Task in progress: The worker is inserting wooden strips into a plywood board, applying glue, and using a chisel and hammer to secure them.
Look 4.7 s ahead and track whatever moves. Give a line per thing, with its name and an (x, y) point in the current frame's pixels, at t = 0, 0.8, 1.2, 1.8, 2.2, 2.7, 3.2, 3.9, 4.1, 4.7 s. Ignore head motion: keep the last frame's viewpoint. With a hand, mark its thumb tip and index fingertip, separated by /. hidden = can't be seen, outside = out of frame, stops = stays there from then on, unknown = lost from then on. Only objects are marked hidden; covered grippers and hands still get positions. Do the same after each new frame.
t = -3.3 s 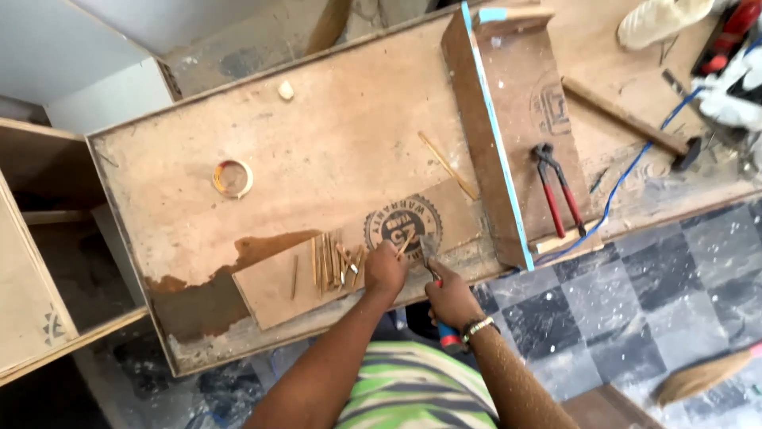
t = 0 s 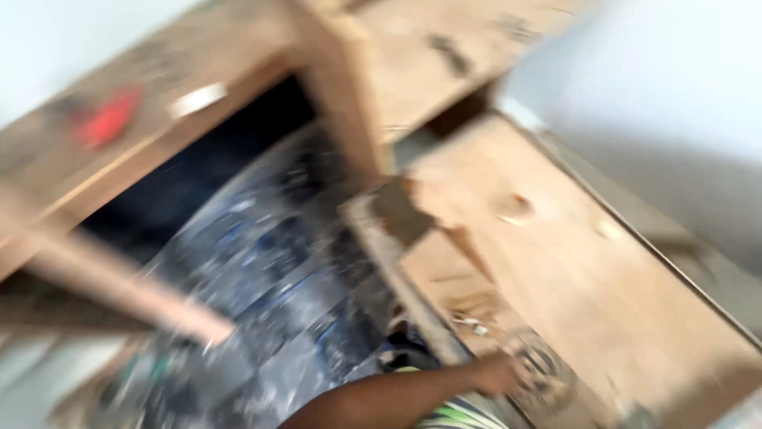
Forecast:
thin wooden strip: hidden (581, 369) (576, 361) (485, 276) stops
thin wooden strip: hidden hidden hidden hidden (486, 287) (488, 302) (525, 403) (536, 415) stops
left hand: (502, 388)/(506, 386) (563, 376)/(558, 376) (555, 363)/(557, 370) (468, 277)/(465, 276) (481, 313)/(475, 302) (479, 311)/(472, 313) (518, 409)/(522, 417) (534, 414)/(536, 428) (531, 415)/outside (524, 420)/outside
right hand: (564, 412)/(559, 409) outside outside outside outside outside outside outside outside outside

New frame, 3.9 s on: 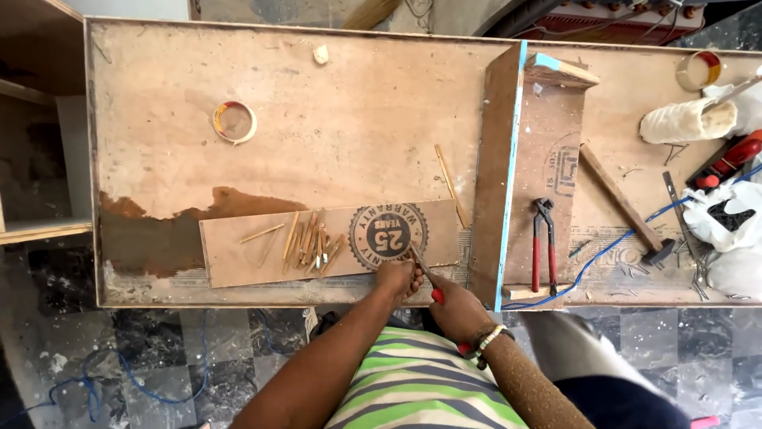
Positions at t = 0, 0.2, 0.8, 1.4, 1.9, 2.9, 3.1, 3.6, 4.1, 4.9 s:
chisel with red and blue handle: (439, 298) (437, 296) (434, 289) (464, 292) (488, 322) (447, 298) (444, 299) (442, 288) (445, 295) (438, 294)
thin wooden strip: (412, 261) (412, 260) (410, 258) (392, 249) (379, 223) (414, 256) (414, 257) (418, 255) (415, 261) (414, 262)
left hand: (412, 259)/(420, 269) (412, 260)/(420, 271) (412, 267)/(417, 279) (400, 260)/(405, 263) (380, 246)/(381, 242) (412, 256)/(416, 268) (412, 256)/(416, 268) (416, 258)/(420, 270) (412, 262)/(414, 274) (414, 263)/(415, 276)
right hand: (434, 304)/(429, 270) (434, 305)/(429, 272) (430, 296)/(428, 274) (455, 300)/(455, 273) (479, 324)/(474, 322) (445, 298)/(437, 276) (441, 297)/(433, 272) (439, 286)/(431, 272) (443, 294)/(433, 273) (432, 297)/(429, 275)

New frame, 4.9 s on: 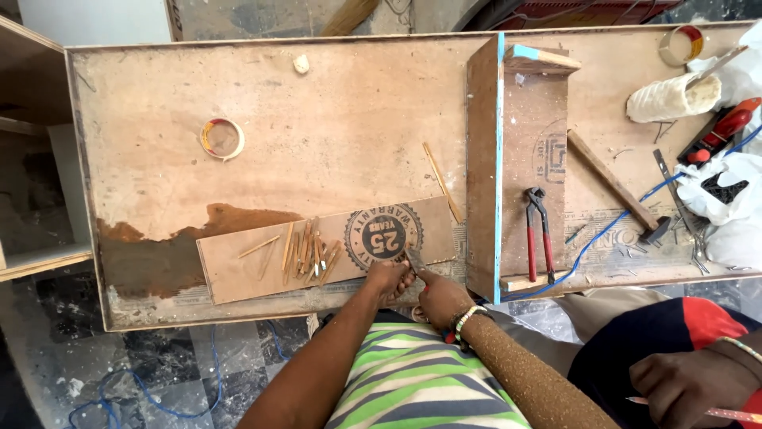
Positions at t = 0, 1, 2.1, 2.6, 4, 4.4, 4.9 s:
right hand: (425, 293)/(421, 272) (426, 283)/(420, 270) (429, 286)/(419, 265) (427, 279)/(417, 261) (440, 291)/(434, 283) (435, 279)/(427, 262) (429, 284)/(420, 263)

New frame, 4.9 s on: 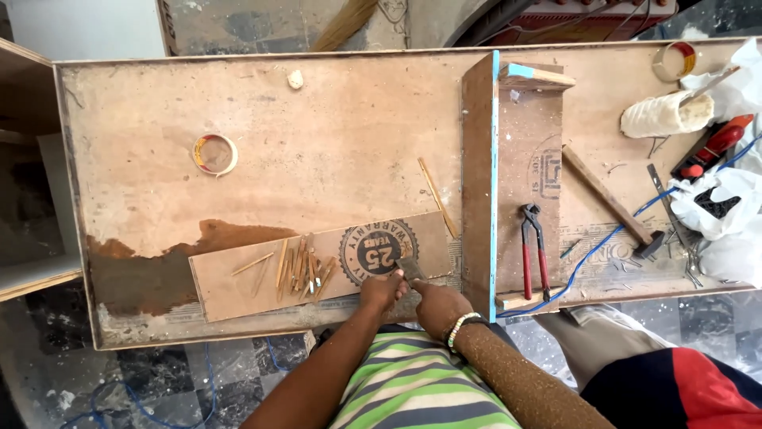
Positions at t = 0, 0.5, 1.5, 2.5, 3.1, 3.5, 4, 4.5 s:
chisel with red and blue handle: (430, 300) (431, 295) (422, 298) (452, 298) (471, 317) (480, 334) (476, 331) (459, 321)
thin wooden strip: (399, 272) (396, 262) (399, 265) (334, 279) (288, 266) (258, 259) (266, 272) (266, 272)
thin wooden strip: hidden hidden hidden hidden hidden hidden (282, 254) (405, 278)
left hand: (400, 272)/(403, 287) (398, 265)/(399, 284) (401, 273)/(407, 281) (347, 274)/(343, 276) (260, 268)/(258, 265) (276, 263)/(276, 263) (287, 272)/(273, 269) (413, 290)/(415, 292)
right hand: (424, 305)/(415, 282) (425, 297)/(416, 286) (418, 296)/(413, 278) (443, 288)/(436, 267) (462, 316)/(462, 298) (473, 333)/(471, 312) (462, 329)/(461, 306) (451, 319)/(449, 296)

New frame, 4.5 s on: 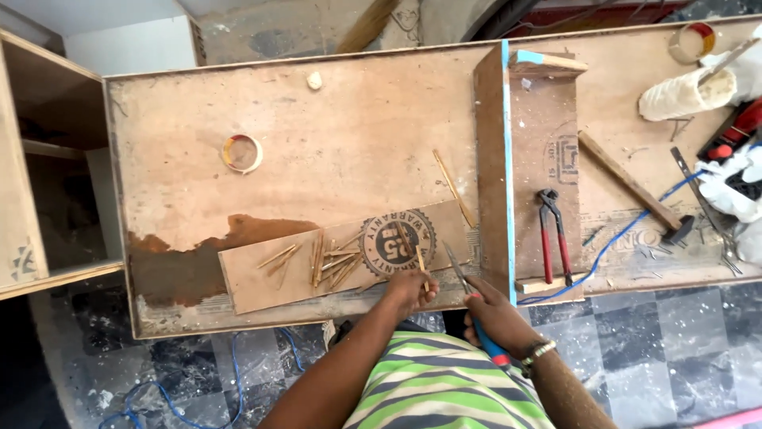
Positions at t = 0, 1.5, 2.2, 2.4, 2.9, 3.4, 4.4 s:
chisel with red and blue handle: (475, 302) (443, 293) (449, 291) (445, 293) (445, 298) (449, 294) (445, 292)
thin wooden strip: (421, 267) (413, 248) (412, 243) (412, 246) stops
left hand: (429, 278)/(432, 280) (424, 275)/(432, 280) (427, 275)/(428, 281) (426, 276)/(427, 282) (432, 279)/(428, 295) (433, 283)/(431, 292) (432, 276)/(435, 279)
right hand: (467, 299)/(464, 279) (444, 294)/(439, 276) (444, 290)/(439, 272) (439, 290)/(435, 274) (437, 295)/(433, 280) (445, 295)/(437, 277) (445, 293)/(441, 280)

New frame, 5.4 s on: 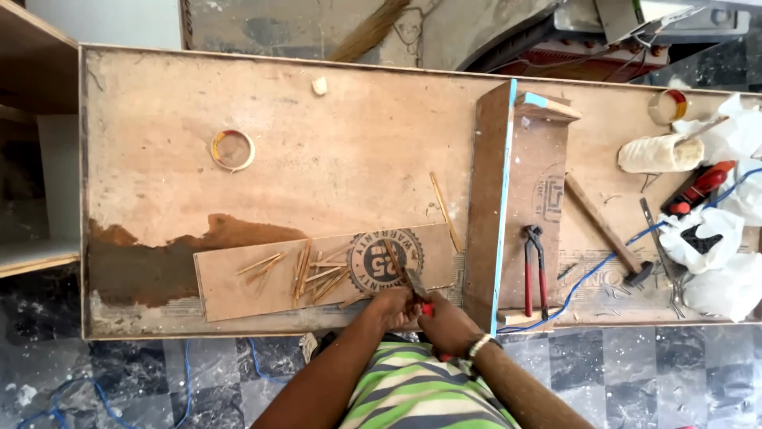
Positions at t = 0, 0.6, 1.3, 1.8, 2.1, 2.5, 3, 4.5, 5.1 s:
chisel with red and blue handle: (427, 310) (437, 308) (421, 293) (436, 302) (433, 303) (435, 300) (451, 295) (478, 338) (493, 351)
thin wooden strip: (396, 262) (399, 260) (400, 255) (401, 260) (401, 260) (402, 261) (414, 251) (265, 260) (271, 268)
left hand: (422, 290)/(422, 297) (414, 282)/(420, 293) (417, 285)/(422, 292) (413, 286)/(418, 293) (409, 286)/(415, 293) (416, 286)/(418, 296) (412, 280)/(412, 298) (271, 267)/(263, 254) (317, 253)/(311, 251)
right hand: (424, 318)/(426, 301) (437, 323)/(436, 303) (417, 300)/(423, 300) (438, 321)/(433, 299) (436, 322)/(431, 300) (433, 324)/(433, 308) (458, 318)/(456, 291) (487, 363)/(483, 334) (503, 377)/(501, 349)

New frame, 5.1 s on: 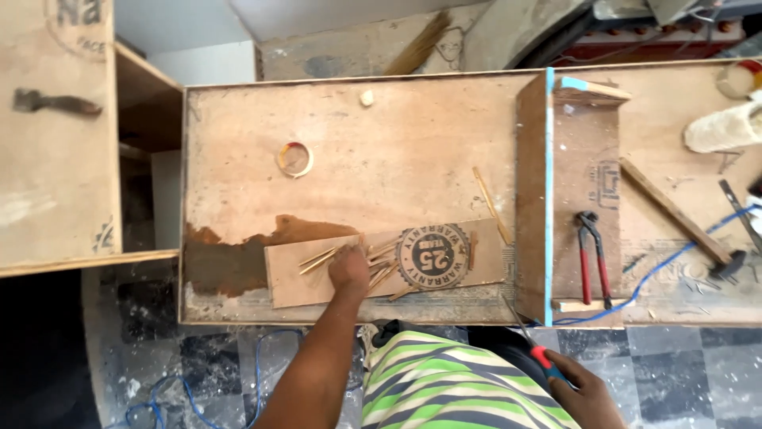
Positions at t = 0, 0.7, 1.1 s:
chisel with red and blue handle: (539, 354) (500, 316) (484, 310)
thin wooden strip: (361, 244) (456, 286) (453, 284)
left hand: (363, 257)/(358, 256) (447, 299)/(452, 306) (453, 298)/(460, 307)
right hand: (551, 381)/(548, 353) (509, 341)/(504, 313) (488, 332)/(482, 309)

